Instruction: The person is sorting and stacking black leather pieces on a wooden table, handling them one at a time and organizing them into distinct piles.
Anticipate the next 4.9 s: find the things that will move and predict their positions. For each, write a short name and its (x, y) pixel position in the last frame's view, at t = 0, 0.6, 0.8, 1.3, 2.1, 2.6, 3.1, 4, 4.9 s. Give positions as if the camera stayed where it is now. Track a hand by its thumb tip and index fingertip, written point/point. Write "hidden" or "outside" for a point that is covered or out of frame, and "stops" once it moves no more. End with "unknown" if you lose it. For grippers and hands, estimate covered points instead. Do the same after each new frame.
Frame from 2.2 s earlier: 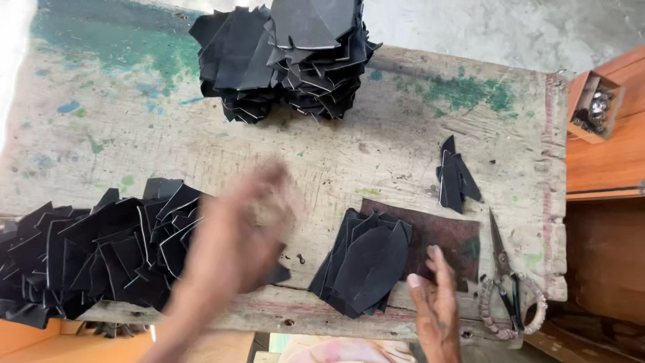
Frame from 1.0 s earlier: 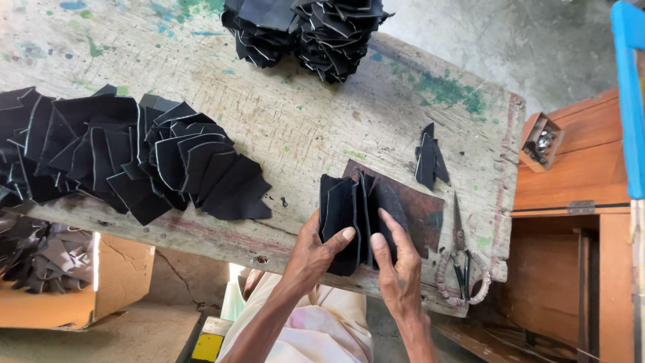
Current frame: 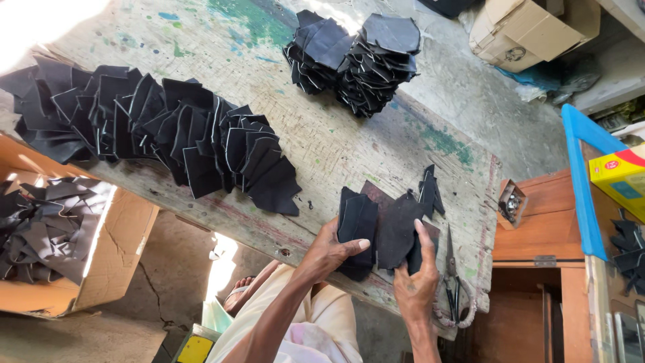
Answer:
stack of black leather pieces with oval top piece: (377, 232) (368, 228) (364, 226) (373, 232) (379, 226) (362, 219) (367, 222) (321, 38) (320, 31)
left hand: (369, 243)/(365, 219) (345, 215)/(358, 224) (344, 218)/(359, 228) (351, 228)/(364, 225) (367, 251)/(367, 226) (349, 232)/(342, 225) (360, 227)/(353, 213) (311, 36)/(301, 24) (35, 84)/outside
right hand: (392, 250)/(416, 219) (386, 248)/(382, 234) (376, 249)/(380, 233) (386, 247)/(389, 236) (386, 251)/(385, 237) (371, 258)/(392, 222) (362, 245)/(376, 232) (362, 236)/(384, 223) (260, 227)/(298, 172)

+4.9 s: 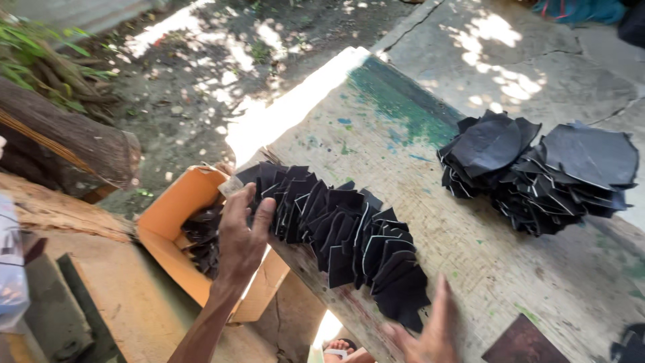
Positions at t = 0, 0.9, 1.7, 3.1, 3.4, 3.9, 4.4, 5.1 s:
bunch of angular black leather pieces: (395, 270) (390, 263) (388, 270) (477, 311) (470, 315) (476, 331) (476, 312) outside
left hand: (267, 203)/(252, 187) (333, 239)/(295, 195) (401, 314)/(360, 248) (483, 296)/(455, 260) (460, 329)/(458, 281) (461, 321)/(452, 279) (468, 297)/(442, 268) (448, 291)/(426, 262)
right hand: (393, 327)/(442, 281) (391, 292)/(416, 230) (383, 297)/(391, 241) (482, 301)/(501, 280) (461, 329)/(500, 281) (494, 334)/(505, 299) (491, 314)/(498, 291) outside

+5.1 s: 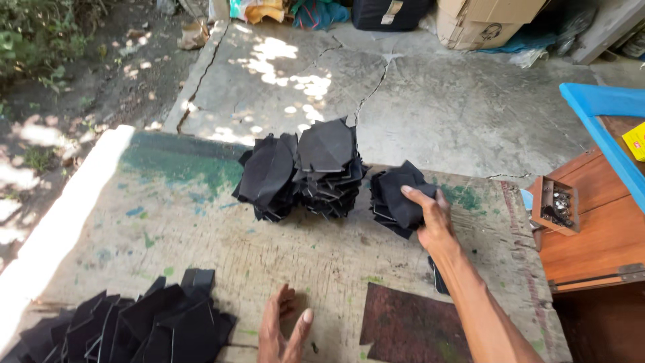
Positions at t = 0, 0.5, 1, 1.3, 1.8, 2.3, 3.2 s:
bunch of angular black leather pieces: (401, 199) (389, 190) (372, 195) stops
overlapping batch of black leather pieces: (171, 323) (171, 323) (171, 323) (171, 323) (161, 329) (160, 335) (168, 345)
single flat black leather piece: hidden hidden hidden hidden hidden (96, 306) (170, 296)
left hand: (305, 303)/(283, 285) (311, 309)/(292, 288) (193, 350)/(185, 332) (133, 313)/(79, 301) (111, 335)/(110, 296) (80, 311)/(73, 282) (124, 293)/(147, 292)
right hand: (407, 190)/(416, 186) (391, 183)/(412, 180) (421, 219)/(432, 204) (237, 343)/(253, 294) (195, 342)/(167, 282) (201, 341)/(161, 293) (179, 287)/(190, 267)

